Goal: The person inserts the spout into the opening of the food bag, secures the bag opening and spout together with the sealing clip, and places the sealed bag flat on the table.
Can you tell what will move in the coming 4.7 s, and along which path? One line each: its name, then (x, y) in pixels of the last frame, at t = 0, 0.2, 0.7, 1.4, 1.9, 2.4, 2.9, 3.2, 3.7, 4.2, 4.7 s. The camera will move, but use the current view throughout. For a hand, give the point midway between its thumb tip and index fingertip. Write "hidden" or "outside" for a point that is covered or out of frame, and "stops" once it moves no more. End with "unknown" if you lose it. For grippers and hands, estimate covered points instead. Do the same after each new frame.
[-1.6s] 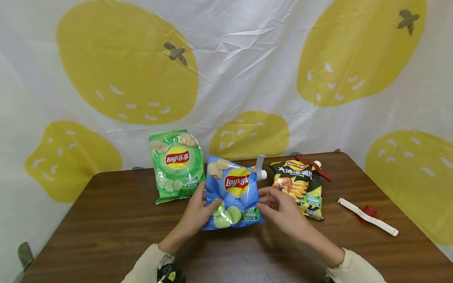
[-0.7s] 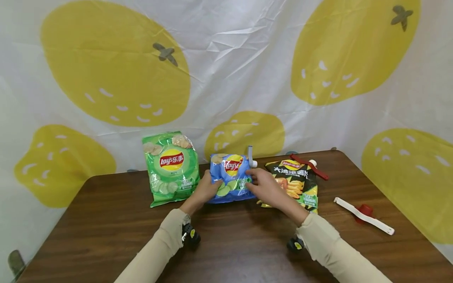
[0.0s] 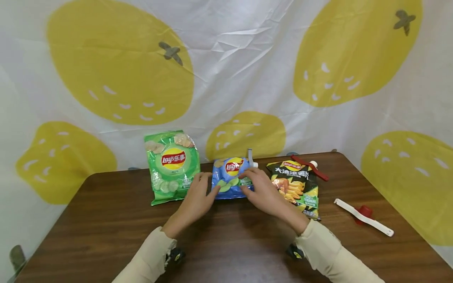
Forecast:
green chip bag: (173, 167) (173, 167) (173, 166) (173, 166) (173, 165) (172, 157) (194, 156) (215, 168) (237, 196) (237, 204) (235, 201)
left hand: (219, 177) (204, 179) (167, 176) (164, 180) (162, 179) (160, 173) (181, 173) (200, 185) (222, 210) (223, 214) (219, 206)
right hand: (241, 180) (230, 180) (203, 178) (197, 176) (196, 177) (200, 170) (225, 171) (245, 185) (265, 210) (263, 218) (262, 215)

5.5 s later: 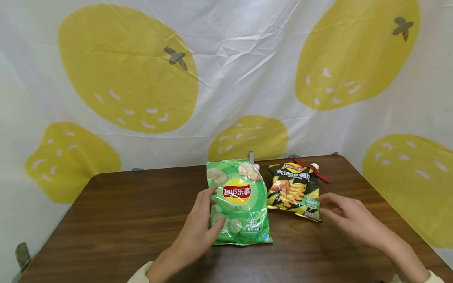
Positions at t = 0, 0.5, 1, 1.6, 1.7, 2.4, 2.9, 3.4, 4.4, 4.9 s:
white sealing clip: (362, 218) (360, 217) (359, 222) (315, 225) (305, 227) (257, 236) (255, 244) (255, 244) (251, 237) (252, 244)
red spout: (365, 214) (365, 213) (365, 216) (319, 218) (309, 220) (261, 228) (259, 238) (259, 239) (255, 229) (256, 235)
left hand: (226, 197) (264, 205) (283, 221) (285, 223) (284, 222) (250, 231) (250, 240) (249, 241) (240, 234) (238, 243)
right hand: (314, 202) (355, 209) (352, 211) (311, 214) (302, 216) (256, 224) (250, 239) (250, 237) (251, 228) (253, 234)

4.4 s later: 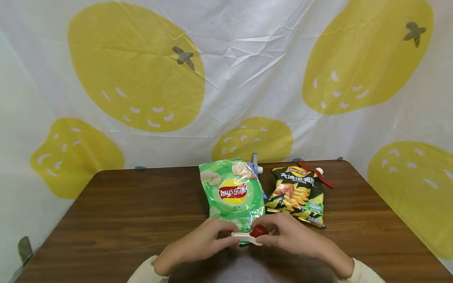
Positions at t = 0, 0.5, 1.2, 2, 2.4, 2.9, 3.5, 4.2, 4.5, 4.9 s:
white sealing clip: (253, 240) (255, 247) (253, 246) (251, 248) (250, 254) (253, 257) stops
red spout: (258, 232) (259, 238) (257, 238) (257, 242) (255, 244) (258, 234) (261, 221) (261, 183) (263, 183) (261, 186)
left hand: (243, 237) (241, 246) (237, 241) (231, 244) (230, 251) (227, 255) (225, 217) (233, 170) (231, 166) (221, 161)
right hand: (254, 231) (255, 238) (255, 233) (253, 238) (252, 237) (254, 228) (257, 212) (262, 177) stops

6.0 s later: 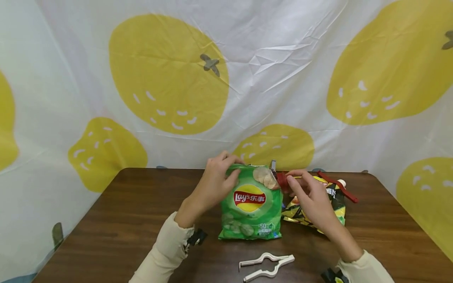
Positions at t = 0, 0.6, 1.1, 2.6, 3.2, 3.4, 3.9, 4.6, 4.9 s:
green chip bag: (251, 203) (248, 204) (246, 204) (237, 207) (238, 210) (239, 212) (243, 209) (248, 212) (248, 216)
red spout: (282, 181) (279, 181) (276, 183) (268, 188) (269, 191) (267, 192) (271, 188) stops
left hand: (245, 168) (245, 167) (244, 166) (257, 177) (257, 177) (257, 176) (261, 175) (269, 186) (271, 188)
right hand: (286, 176) (280, 178) (276, 177) (267, 184) (264, 189) (262, 192) (267, 188) (272, 180) (273, 181)

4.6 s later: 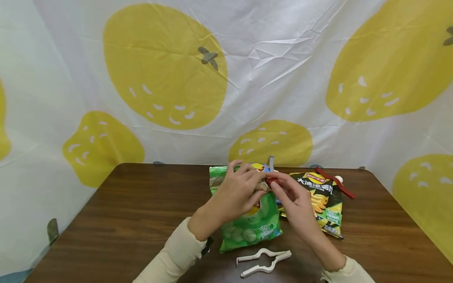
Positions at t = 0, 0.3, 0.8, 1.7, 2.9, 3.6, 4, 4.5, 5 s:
green chip bag: (246, 208) (246, 212) (246, 215) (239, 213) (243, 215) (249, 223) (251, 228) stops
white sealing clip: (264, 260) (264, 260) (264, 260) (264, 263) (297, 219) (276, 201) (274, 202) (274, 203) (275, 206)
red spout: (270, 182) (271, 182) (271, 184) (259, 178) (261, 181) (269, 189) (275, 196) (276, 198) (277, 200)
left hand: (267, 183) (269, 184) (268, 183) (260, 176) (260, 177) (269, 184) (275, 191) stops
right hand: (270, 176) (271, 177) (268, 179) (273, 251) (296, 231) (280, 208) (275, 197) (274, 198) (273, 201)

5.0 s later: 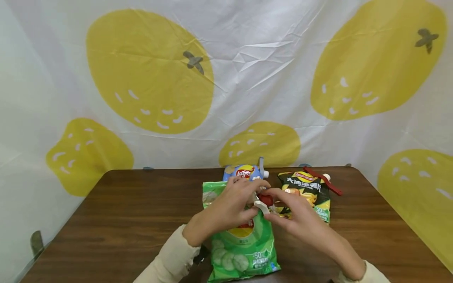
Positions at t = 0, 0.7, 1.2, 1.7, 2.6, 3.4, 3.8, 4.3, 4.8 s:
green chip bag: (241, 231) (246, 232) (246, 231) (244, 231) (251, 230) (253, 228) (249, 227) stops
white sealing clip: (263, 206) (263, 207) (262, 202) (261, 203) (268, 199) (264, 200) (264, 198) (268, 196) (266, 200)
left hand: (264, 194) (268, 193) (266, 188) (248, 188) (266, 196) (266, 195) (263, 192) (266, 197) (266, 195)
right hand: (262, 201) (264, 201) (263, 199) (261, 199) (266, 195) (264, 196) (264, 196) (268, 194) (268, 196)

